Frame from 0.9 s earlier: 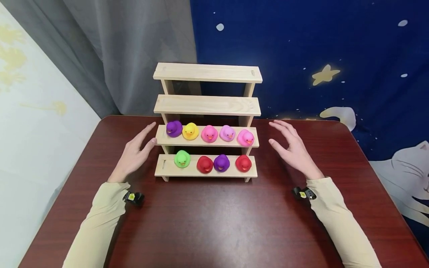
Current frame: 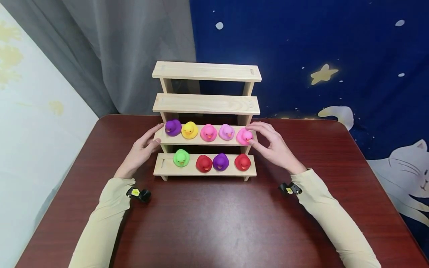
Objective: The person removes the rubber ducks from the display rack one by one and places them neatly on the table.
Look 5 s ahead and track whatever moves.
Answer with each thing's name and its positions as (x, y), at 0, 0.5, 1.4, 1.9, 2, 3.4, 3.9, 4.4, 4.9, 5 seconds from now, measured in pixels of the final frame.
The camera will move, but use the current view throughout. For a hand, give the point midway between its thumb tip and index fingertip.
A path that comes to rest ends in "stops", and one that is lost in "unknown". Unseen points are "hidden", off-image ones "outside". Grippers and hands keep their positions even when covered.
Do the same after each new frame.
bright pink rubber duck: (245, 137) (245, 137) (254, 136) (267, 135) (269, 135) (270, 143) stops
right hand: (245, 136) (244, 136) (255, 135) (267, 133) (268, 134) (269, 141) (269, 142) (270, 138) (272, 133) (273, 132)

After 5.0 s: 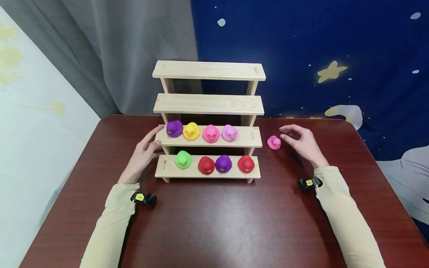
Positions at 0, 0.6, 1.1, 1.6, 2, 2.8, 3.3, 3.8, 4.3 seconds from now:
light pink rubber duck: (229, 133) (229, 133) (229, 133) (229, 133) (229, 133) (229, 134) (232, 132) (236, 132) (246, 131)
right hand: (278, 132) (271, 129) (261, 126) (244, 124) (232, 126) (227, 131) (229, 128) (234, 129) (245, 127)

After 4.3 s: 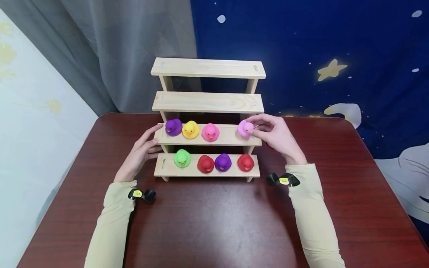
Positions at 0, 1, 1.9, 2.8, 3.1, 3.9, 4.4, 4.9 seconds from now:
light pink rubber duck: (245, 130) (267, 132) (286, 135) (293, 139) (290, 141) stops
right hand: (245, 126) (266, 127) (285, 131) (292, 136) (287, 138) (286, 141) (289, 139) (287, 137)

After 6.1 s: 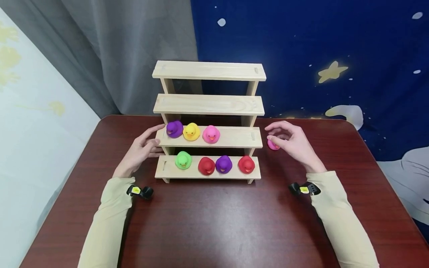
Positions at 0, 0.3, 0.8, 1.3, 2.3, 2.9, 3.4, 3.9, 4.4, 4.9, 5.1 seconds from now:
bright pink rubber duck: (211, 135) (211, 135) (211, 135) (211, 135) (211, 135) (213, 134) (222, 132) (230, 132) (240, 133) (251, 133) (254, 133)
right hand: (264, 133) (255, 131) (242, 128) (219, 132) (206, 133) (210, 132) (219, 129) (229, 129) (240, 131) (250, 130) (254, 131)

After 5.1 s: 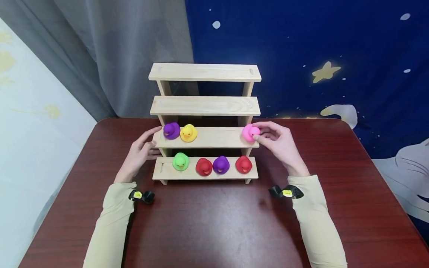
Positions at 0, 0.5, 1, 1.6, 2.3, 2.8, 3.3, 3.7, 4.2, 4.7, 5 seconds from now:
bright pink rubber duck: (251, 133) (261, 135) (273, 136) (281, 139) (293, 139) (299, 140) (302, 142) (301, 145) stops
right hand: (250, 130) (260, 133) (273, 135) (279, 137) (292, 138) (298, 137) (302, 139) (300, 142) (298, 143) (299, 143) (302, 141)

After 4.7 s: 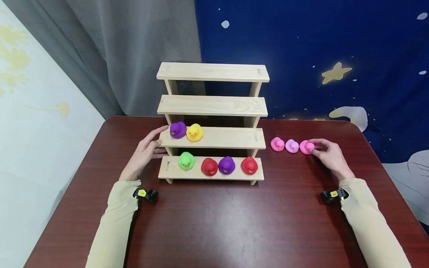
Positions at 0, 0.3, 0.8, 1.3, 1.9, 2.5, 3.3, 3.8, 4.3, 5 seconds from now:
yellow rubber duck: (194, 132) (194, 132) (194, 132) (194, 132) (194, 132) (194, 132) (194, 132) (194, 132) (194, 134) (207, 133)
right hand: (307, 145) (309, 143) (309, 136) (294, 134) (269, 129) (240, 130) (204, 132) (191, 130) (190, 131) (203, 131)

